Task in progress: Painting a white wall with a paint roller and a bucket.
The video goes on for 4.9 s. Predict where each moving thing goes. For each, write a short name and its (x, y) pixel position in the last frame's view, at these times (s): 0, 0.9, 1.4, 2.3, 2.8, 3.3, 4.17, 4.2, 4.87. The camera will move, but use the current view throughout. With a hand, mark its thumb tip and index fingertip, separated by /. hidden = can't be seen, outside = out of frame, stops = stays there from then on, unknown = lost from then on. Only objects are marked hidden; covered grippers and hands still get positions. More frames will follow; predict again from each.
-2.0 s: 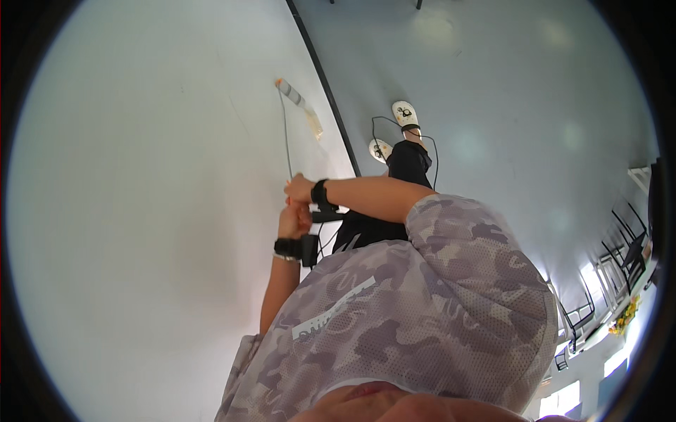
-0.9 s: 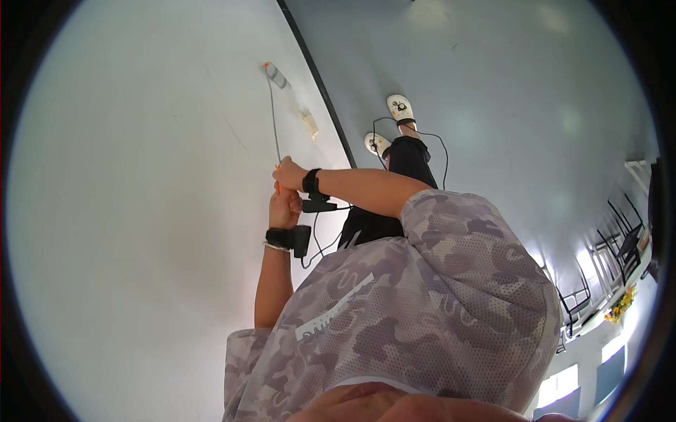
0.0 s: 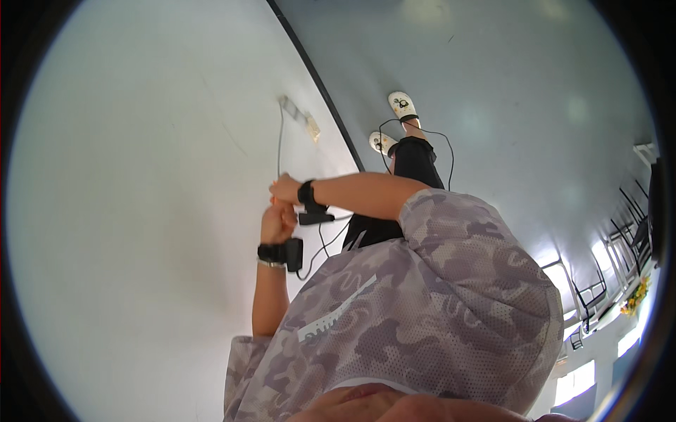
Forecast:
paint roller with orange handle: (279, 158) (283, 140) (275, 132) (271, 135) (278, 136) (281, 164) (322, 224) (327, 232) (339, 240)
left hand: (287, 200)/(286, 209) (295, 182)/(294, 189) (290, 176)/(290, 185) (291, 184)/(290, 192) (298, 188)/(297, 196) (294, 205)/(298, 210) (317, 246)/(323, 246) (322, 254)/(328, 252) (329, 271)/(336, 270)
right hand: (272, 189)/(277, 190) (279, 173)/(282, 177) (274, 168)/(279, 169) (274, 174)/(278, 175) (278, 178)/(283, 181) (302, 178)/(295, 162) (484, 167)/(480, 167) (488, 167)/(484, 166) (478, 169)/(474, 168)

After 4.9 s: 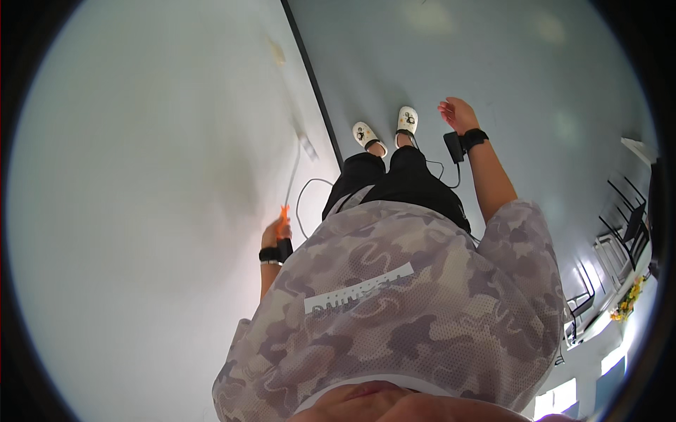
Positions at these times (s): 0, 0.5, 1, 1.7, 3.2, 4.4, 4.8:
paint roller with orange handle: (293, 177) (269, 118) (291, 97) (279, 84) (321, 138) (326, 151) (325, 129)
left hand: (277, 213)/(285, 214) (282, 156)/(288, 158) (291, 174)/(298, 171) (313, 191)/(314, 187) (333, 130)/(340, 117) (296, 131)/(300, 120) (293, 121)/(298, 110)
right hand: (449, 98)/(445, 99) (288, 143)/(299, 152) (306, 129)/(305, 126) (288, 98)/(293, 92) (317, 109)/(322, 104) (307, 141)/(309, 134) (306, 126)/(307, 119)

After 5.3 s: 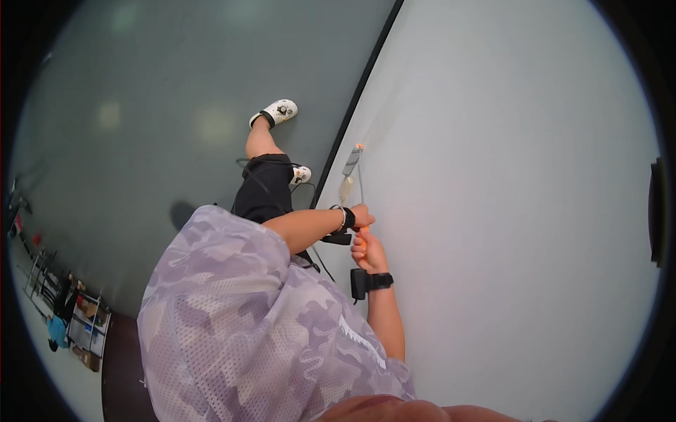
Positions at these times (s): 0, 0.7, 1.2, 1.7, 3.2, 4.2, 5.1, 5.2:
paint roller with orange handle: (362, 196) (388, 174) (366, 187) (357, 214) (405, 193) (397, 172) (367, 150) (353, 170)
left hand: (377, 216)/(367, 215) (398, 203)/(388, 200) (382, 210)/(373, 206) (368, 237)/(360, 235) (403, 230)/(394, 220) (403, 198)/(394, 195) (370, 178)/(366, 179) (359, 193)/(355, 195)
right hand: (368, 225)/(364, 232) (391, 220)/(383, 223) (371, 223)/(366, 228) (358, 254)/(353, 258) (388, 259)/(380, 258) (394, 220)/(386, 222) (364, 187)/(359, 192) (355, 197)/(350, 202)

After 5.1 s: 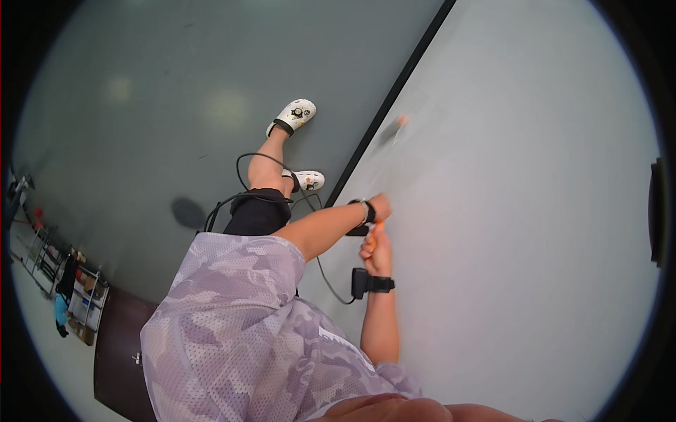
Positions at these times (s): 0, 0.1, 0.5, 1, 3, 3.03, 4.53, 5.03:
paint roller with orange handle: (387, 181) (369, 201) (408, 168) (423, 126) (376, 182) (368, 196) (399, 155) (391, 167)
left hand: (386, 210)/(381, 210) (372, 224)/(367, 224) (394, 209)/(393, 207) (415, 164)/(411, 162) (384, 205)/(383, 205) (374, 216)/(372, 217) (391, 191)/(390, 189) (387, 196)/(385, 195)
right hand: (380, 227)/(374, 231) (369, 236)/(363, 242) (393, 226)/(386, 229) (415, 177)/(408, 182) (382, 222)/(377, 226) (372, 232)/(367, 236) (388, 212)/(381, 215) (385, 215)/(378, 218)

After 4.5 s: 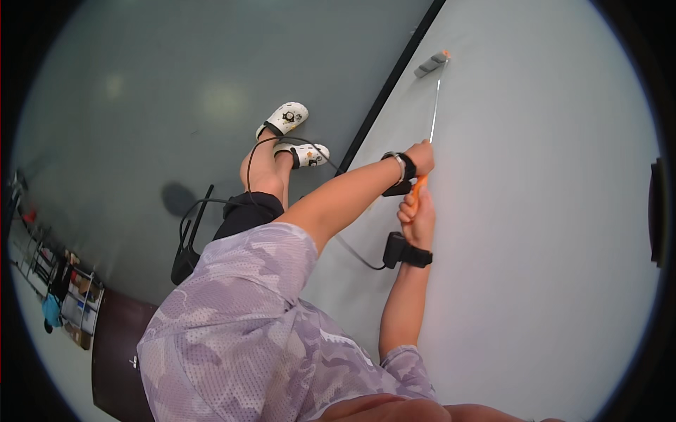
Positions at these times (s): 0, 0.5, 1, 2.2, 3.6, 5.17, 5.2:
paint roller with orange handle: (432, 130) (420, 145) (372, 202) (257, 122) (249, 216) (445, 63) (462, 66)
left hand: (419, 174)/(417, 172) (413, 180)/(410, 179) (369, 231)/(366, 231) (254, 123)/(251, 132) (192, 219)/(192, 215) (89, 54)/(90, 53) (91, 55)/(92, 55)
right hand: (423, 194)/(415, 198) (418, 199)/(410, 203) (372, 246)/(365, 249) (376, 274)/(376, 263) (251, 265)/(251, 248) (417, 108)/(418, 117) (434, 110)/(436, 119)

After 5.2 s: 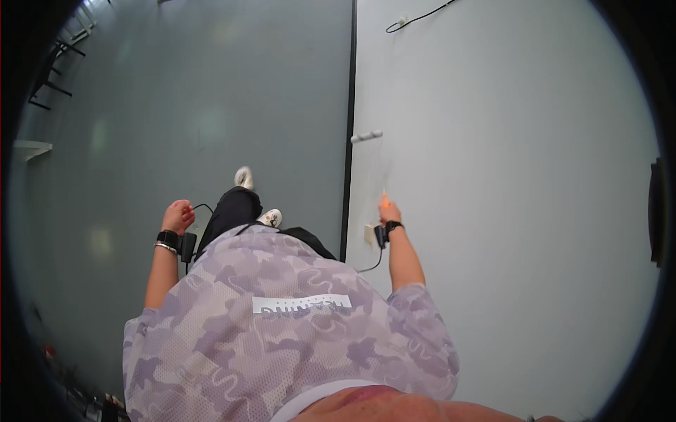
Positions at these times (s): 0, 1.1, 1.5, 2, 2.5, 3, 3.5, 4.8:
paint roller with orange handle: (383, 176) (378, 171) (361, 233) (380, 175) (356, 259) (347, 252) (335, 247) (341, 296)
left hand: (186, 205)/(186, 206) (207, 342)/(207, 341) (202, 354)/(202, 353) (219, 362)/(218, 361) (221, 348)/(221, 346) (273, 286)/(272, 282) (356, 271)/(349, 278) (352, 319)/(343, 318)
right hand: (379, 206)/(383, 210) (393, 191)/(395, 191) (375, 251)/(378, 250) (392, 199)/(394, 201) (372, 269)/(378, 271) (349, 275)/(351, 279) (344, 283)/(353, 274) (349, 315)/(347, 325)

